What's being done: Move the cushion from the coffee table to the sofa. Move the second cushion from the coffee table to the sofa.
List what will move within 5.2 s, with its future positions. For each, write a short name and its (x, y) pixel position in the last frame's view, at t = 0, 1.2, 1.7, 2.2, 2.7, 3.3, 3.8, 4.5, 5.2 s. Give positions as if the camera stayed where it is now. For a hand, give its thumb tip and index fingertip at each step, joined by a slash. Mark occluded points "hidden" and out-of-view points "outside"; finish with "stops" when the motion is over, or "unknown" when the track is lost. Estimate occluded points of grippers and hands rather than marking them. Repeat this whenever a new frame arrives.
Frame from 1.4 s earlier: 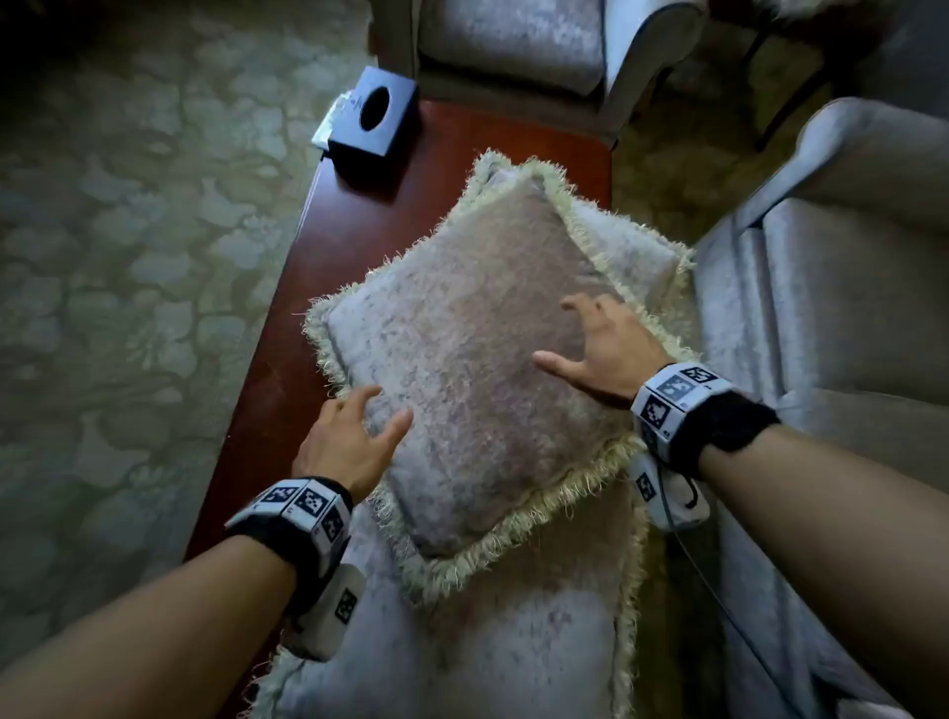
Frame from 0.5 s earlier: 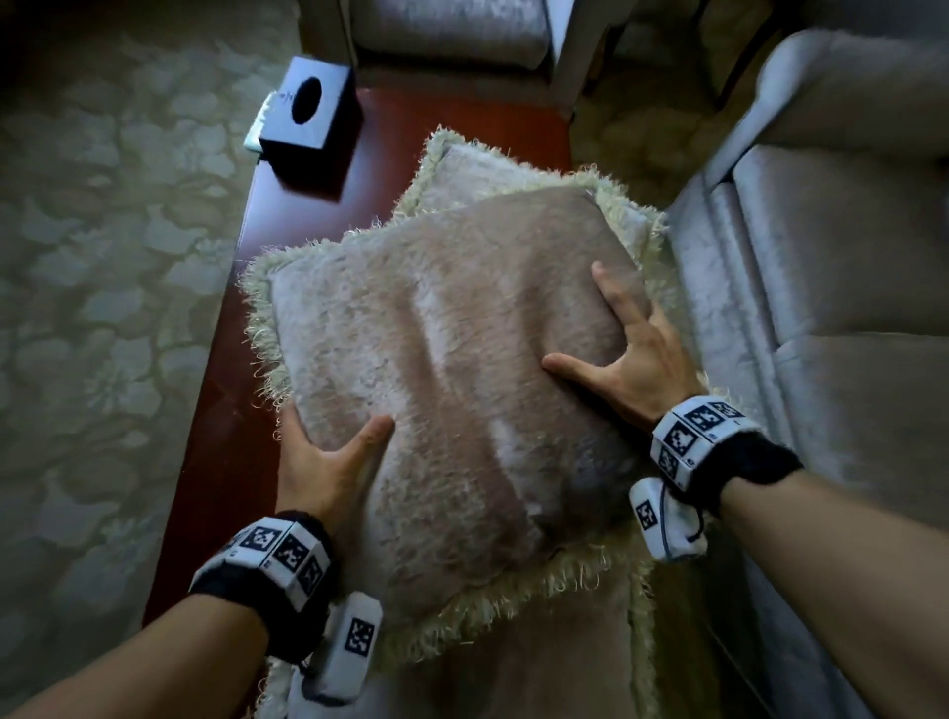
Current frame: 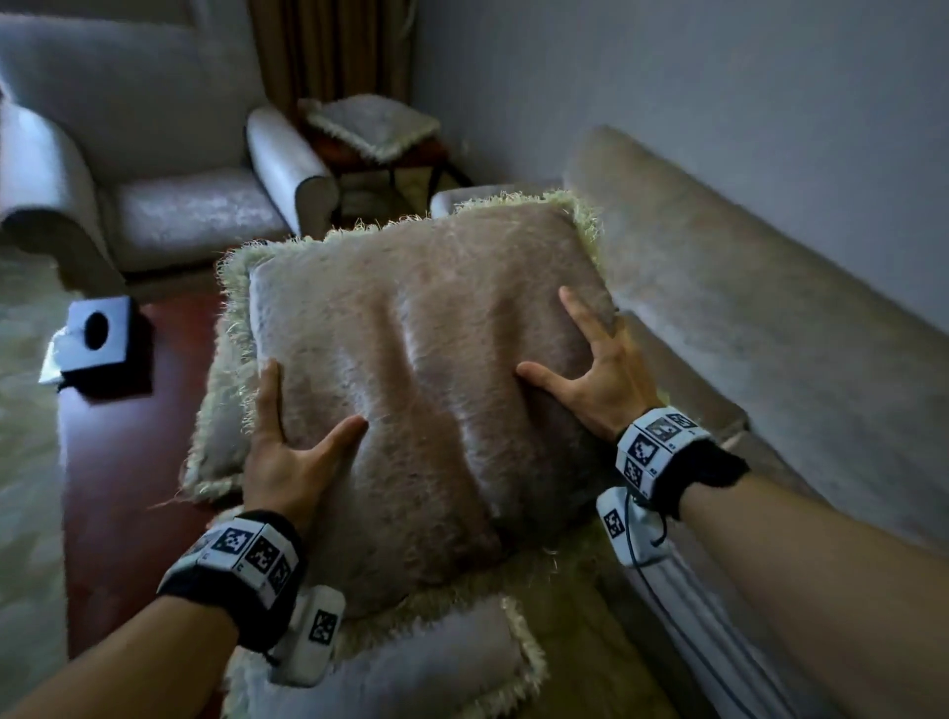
taupe fringed velvet cushion: (430, 400) (947, 478) (863, 491) (823, 501) (804, 512) stops
left hand: (366, 414)/(273, 348) outside (896, 437)/(884, 395) (836, 474)/(828, 431) (885, 445)/(870, 431) (891, 395)/(861, 371) (671, 420)/(628, 400) (444, 497)/(407, 507) (377, 648)/(348, 702)
right hand: (522, 364)/(569, 282) outside outside (894, 511)/outside outside (913, 389)/(887, 367) (682, 388)/(645, 358) (437, 438)/(405, 431) (351, 546)/(304, 536)

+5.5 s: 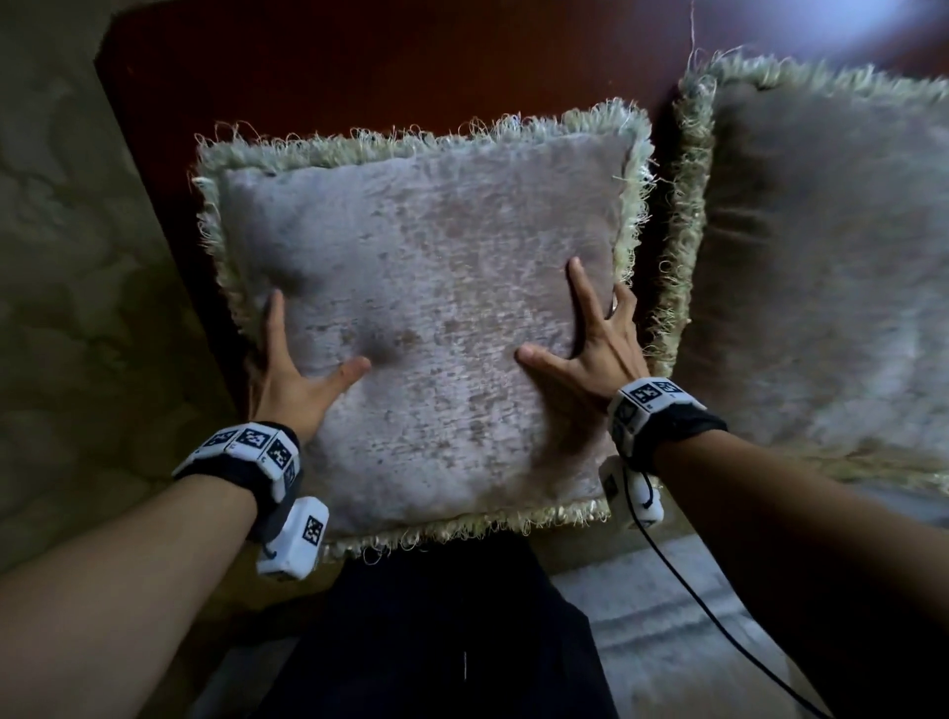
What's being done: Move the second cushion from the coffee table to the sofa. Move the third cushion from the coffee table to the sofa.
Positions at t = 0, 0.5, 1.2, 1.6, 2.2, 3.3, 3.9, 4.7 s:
taupe fringed velvet cushion: (433, 329) (511, 291) outside outside outside outside outside outside
left hand: (364, 358)/(274, 291) (505, 364)/(390, 227) unknown
right hand: (519, 350)/(575, 258) (686, 383)/(803, 278) unknown

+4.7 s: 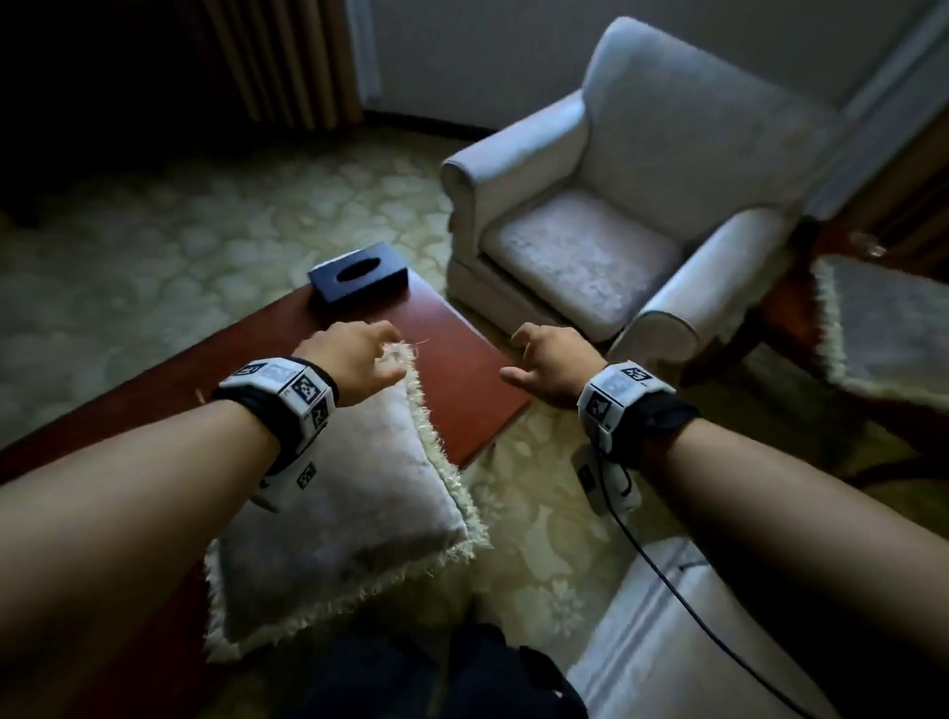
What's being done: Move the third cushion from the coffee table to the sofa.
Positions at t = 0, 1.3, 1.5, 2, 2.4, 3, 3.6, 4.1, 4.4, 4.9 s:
taupe fringed velvet cushion: (338, 497) (330, 472) (327, 466) (477, 402) (810, 470) outside outside outside outside outside
left hand: (410, 366)/(401, 343) (273, 463)/(227, 443) (277, 456)/(230, 434) (435, 393)/(404, 341) (780, 440)/(773, 352) outside outside outside outside outside
right hand: (499, 374)/(517, 350) (358, 441)/(378, 399) (360, 433)/(382, 396) (530, 418)/(574, 383) (940, 558)/outside outside outside outside outside outside

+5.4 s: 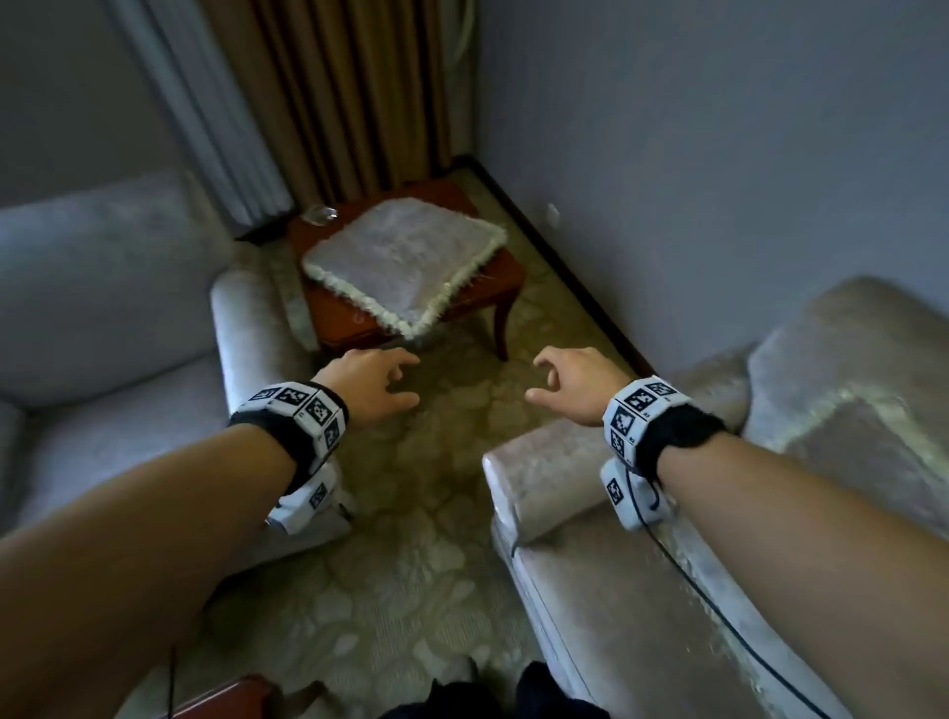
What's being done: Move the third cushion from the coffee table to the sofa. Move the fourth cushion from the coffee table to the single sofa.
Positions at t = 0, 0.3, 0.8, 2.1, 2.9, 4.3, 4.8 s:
wrinkled grey fringed cushion: (403, 259) (403, 259) (403, 259) (403, 259) (409, 262) (34, 359) outside
left hand: (424, 394)/(421, 356) (321, 401)/(317, 363) (354, 279)/(351, 254) (353, 206)/(347, 206) (375, 250)/(341, 255) (9, 398)/outside outside
right hand: (525, 394)/(536, 367) (408, 375)/(417, 347) (427, 268)/(433, 251) (399, 179)/(405, 179) (417, 218)/(413, 202) (43, 273)/outside outside

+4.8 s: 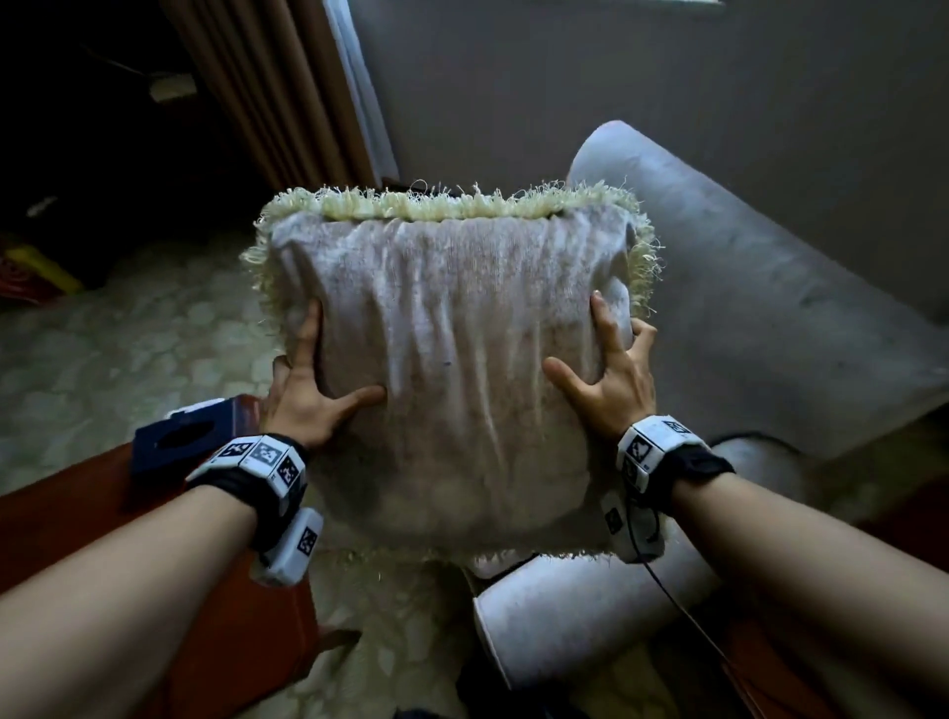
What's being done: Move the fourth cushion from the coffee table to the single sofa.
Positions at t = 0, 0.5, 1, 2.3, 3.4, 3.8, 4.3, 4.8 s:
wrinkled grey fringed cushion: (457, 371) (579, 337) (596, 341) (598, 349) (598, 349) (598, 349) (598, 349) (609, 334)
left hand: (386, 384)/(307, 296) (536, 300)/(526, 231) (551, 304)/(561, 253) (472, 302)/(502, 280) (448, 337)/(494, 326) (486, 313)/(518, 297) (549, 306)/(569, 280) (558, 311)/(572, 268)
right hand: (548, 362)/(596, 293) (640, 342)/(709, 327) (605, 356)/(666, 363) (541, 374)/(579, 368) (511, 402)/(558, 386) (532, 391)/(577, 381) (596, 363)/(645, 349) (596, 371)/(656, 356)

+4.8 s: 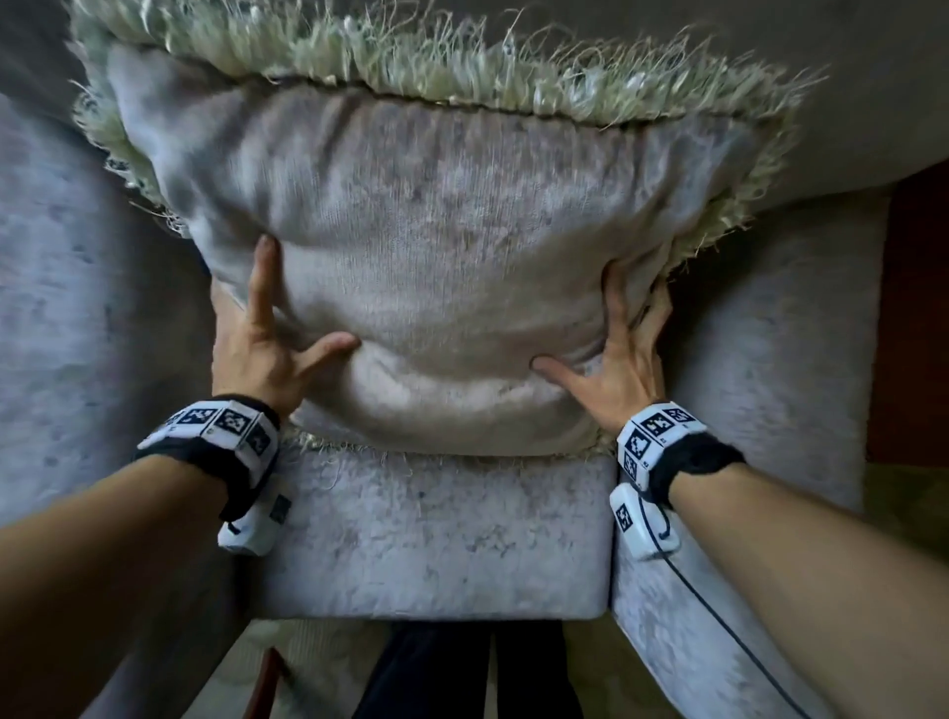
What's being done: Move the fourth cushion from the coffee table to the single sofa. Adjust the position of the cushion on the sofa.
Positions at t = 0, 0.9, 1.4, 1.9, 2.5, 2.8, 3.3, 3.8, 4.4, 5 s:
wrinkled grey fringed cushion: (442, 245) (397, 231) (410, 223) (455, 233) (455, 233) (455, 233) hidden hidden hidden hidden
left hand: (354, 340)/(259, 229) (362, 392)/(212, 360) (369, 363)/(255, 344) (357, 372)/(305, 330) outside unknown
right hand: (531, 366)/(611, 260) (531, 284)/(590, 54) (511, 281)/(554, 115) (633, 345)/(665, 259) outside unknown

